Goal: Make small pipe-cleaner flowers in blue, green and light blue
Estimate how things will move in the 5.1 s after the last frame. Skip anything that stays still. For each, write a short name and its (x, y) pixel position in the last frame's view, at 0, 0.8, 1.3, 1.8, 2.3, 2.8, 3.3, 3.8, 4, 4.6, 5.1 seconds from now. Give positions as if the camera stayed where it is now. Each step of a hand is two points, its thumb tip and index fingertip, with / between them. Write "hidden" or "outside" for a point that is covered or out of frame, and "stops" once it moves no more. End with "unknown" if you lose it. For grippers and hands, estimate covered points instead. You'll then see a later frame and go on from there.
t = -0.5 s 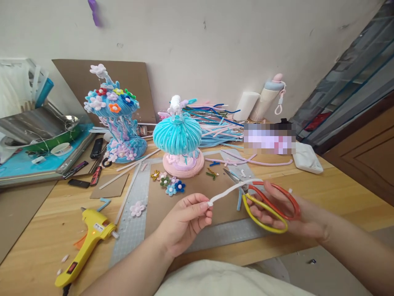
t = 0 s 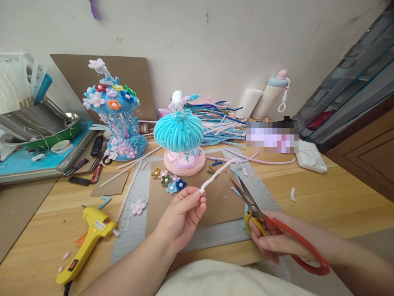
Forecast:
scissors with red and yellow handles: (254, 211) (246, 240) (244, 237) (244, 226) (241, 189) stops
long white pipe cleaner: (220, 169) (228, 179) (226, 176) (232, 149) stops
left hand: (200, 193)/(197, 191) (223, 209)/(216, 209) (222, 209)/(216, 208) (220, 203)/(215, 204) (209, 208)/(208, 203) (157, 224)/(163, 230) (136, 241)/(137, 251) (133, 246)/(134, 252) (134, 248)/(135, 252) (131, 249)/(133, 254) (132, 249)/(136, 252)

